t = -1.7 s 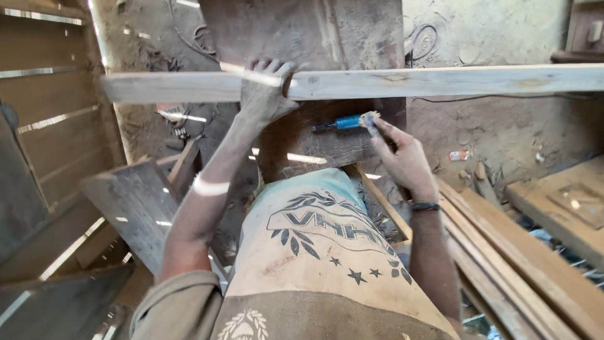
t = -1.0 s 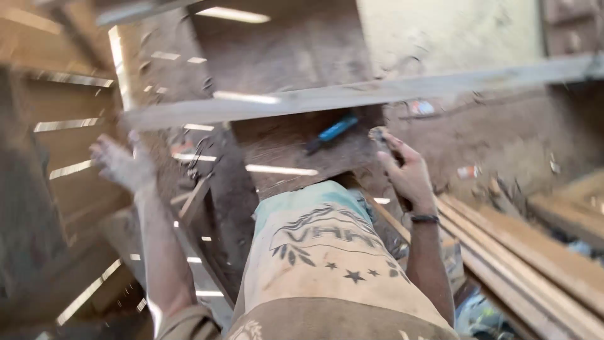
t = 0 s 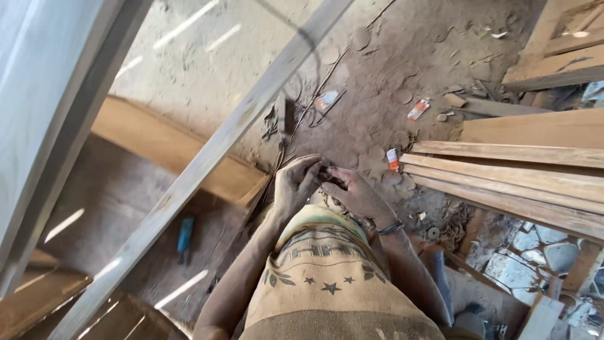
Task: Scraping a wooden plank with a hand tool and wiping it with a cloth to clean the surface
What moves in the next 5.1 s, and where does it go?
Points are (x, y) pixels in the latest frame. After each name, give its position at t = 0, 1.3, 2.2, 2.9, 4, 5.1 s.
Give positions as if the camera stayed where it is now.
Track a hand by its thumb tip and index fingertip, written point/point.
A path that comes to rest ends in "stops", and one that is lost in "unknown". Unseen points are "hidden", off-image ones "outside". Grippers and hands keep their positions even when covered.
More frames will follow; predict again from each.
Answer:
long narrow wooden plank: (222, 140) (341, 15) (336, 20) outside outside (318, 22)
wooden-handled putty scraper: (328, 178) outside outside outside outside outside
left hand: (321, 166)/(323, 160) outside outside outside outside outside
right hand: (325, 180)/(323, 168) outside outside outside outside outside

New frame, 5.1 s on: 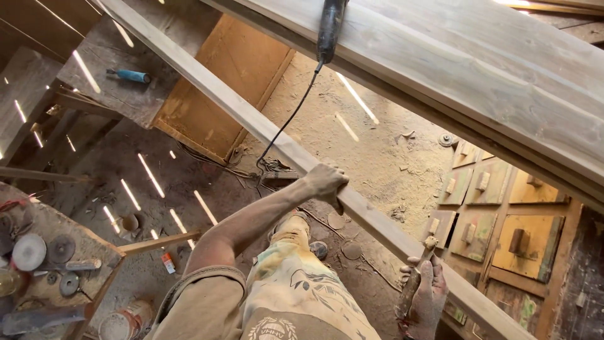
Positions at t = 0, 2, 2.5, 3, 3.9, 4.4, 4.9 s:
long narrow wooden plank: (335, 189) (325, 167) (330, 220) (339, 231) (342, 210) (331, 180) (331, 180)
wooden-handled putty scraper: (416, 277) (418, 231) (441, 265) (430, 276) (394, 227) (393, 218) (404, 230)
left hand: (343, 211)/(338, 186) (338, 200)/(331, 179) (351, 222)/(342, 211) (350, 241)/(350, 226) (356, 206)/(355, 199) (361, 205)/(362, 193) (354, 218)/(363, 182)
right hand: (427, 262)/(424, 249) (424, 218)/(428, 214) (434, 260)/(433, 270) (424, 271)/(415, 270) (386, 220)/(382, 229) (385, 209)/(382, 209) (406, 199)/(398, 210)

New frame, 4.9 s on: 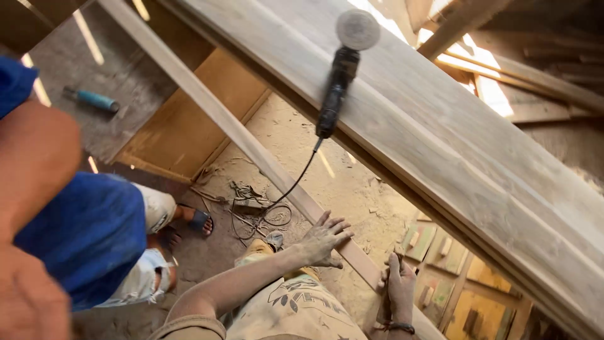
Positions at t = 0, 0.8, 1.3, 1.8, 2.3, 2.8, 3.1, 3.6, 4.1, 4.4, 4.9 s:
wooden-handled putty scraper: (390, 288) (394, 285) (380, 292) (371, 308) (369, 305) (367, 302) (370, 302) (367, 301) (361, 304) (364, 298) (368, 295)
left hand: (341, 269)/(352, 232) (343, 251)/(357, 232) (330, 260)/(340, 240) (320, 275)/(332, 255) (319, 274)/(330, 253) (319, 270)/(331, 251) (322, 266)/(333, 247) (320, 270)/(332, 245) (320, 266)/(333, 242) (320, 261)/(334, 240) (324, 262)/(332, 237)
right hand: (393, 256)/(384, 265) (393, 249)/(387, 261) (379, 258)/(372, 272) (370, 271)/(364, 283) (370, 270)/(364, 282) (368, 270)/(362, 281) (373, 267)/(366, 278) (371, 267)/(362, 280) (365, 265)/(356, 277) (369, 262)/(360, 274) (372, 260)/(364, 271)

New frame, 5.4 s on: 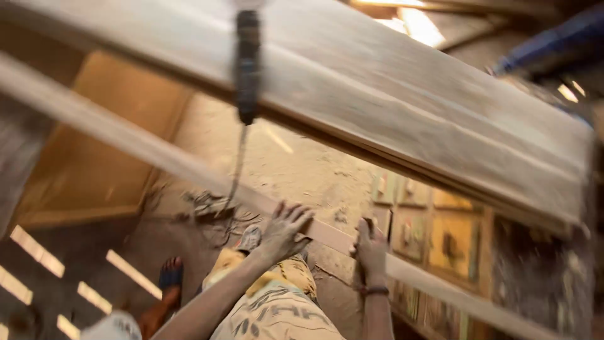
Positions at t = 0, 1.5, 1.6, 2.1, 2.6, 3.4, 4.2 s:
long narrow wooden plank: (297, 222) (297, 222) (297, 222) (297, 222) (297, 222) (297, 222) (316, 222)
wooden-handled putty scraper: (363, 247) (364, 242) (363, 242) (364, 240) (364, 240) (365, 243) (359, 268)
left hand: (309, 241)/(315, 214) (309, 238)/(314, 204) (308, 237)/(315, 208) (306, 236)/(312, 215) (308, 232)/(313, 216) (314, 230)/(315, 210) (319, 234)/(327, 207)
right hand: (364, 221)/(360, 230) (363, 221)/(357, 231) (362, 221)/(357, 231) (364, 219)/(358, 229) (363, 218)/(358, 226) (367, 224)/(363, 223) (358, 250)/(353, 248)

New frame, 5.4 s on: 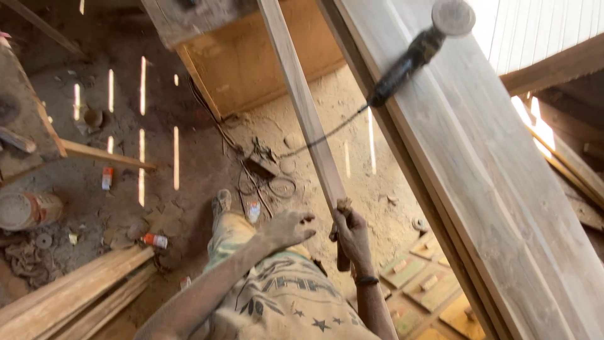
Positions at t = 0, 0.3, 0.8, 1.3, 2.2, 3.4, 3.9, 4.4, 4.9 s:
wooden-handled putty scraper: (343, 234) (309, 197) (164, 89) (107, 7) outside outside outside outside outside
left hand: (311, 234)/(312, 220) (275, 197)/(277, 187) (169, 120)/(175, 117) (122, 25)/(131, 35) outside outside outside outside outside
right hand: (335, 211)/(334, 221) (299, 181)/(298, 185) (152, 65)/(153, 71) outside outside outside outside outside outside

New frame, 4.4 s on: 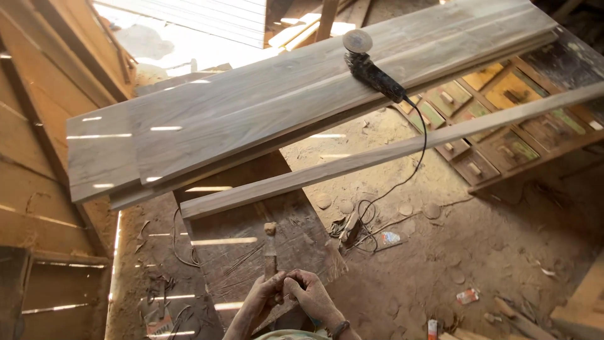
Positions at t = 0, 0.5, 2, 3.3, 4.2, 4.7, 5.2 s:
long narrow wooden plank: (401, 148) (401, 148) (401, 148) (403, 162) (431, 163) (423, 174) (414, 185)
wooden-handled putty scraper: (270, 257) (251, 251) (350, 277) (380, 312) outside outside outside
left hand: (282, 274)/(284, 282) (264, 263)/(265, 276) (244, 224)/(228, 210) (232, 225)/(223, 207) (282, 199)/(273, 181) unknown
right hand: (287, 283)/(282, 285) (271, 269)/(276, 268) (351, 258)/(344, 252) (383, 296)/(371, 300) outside outside outside

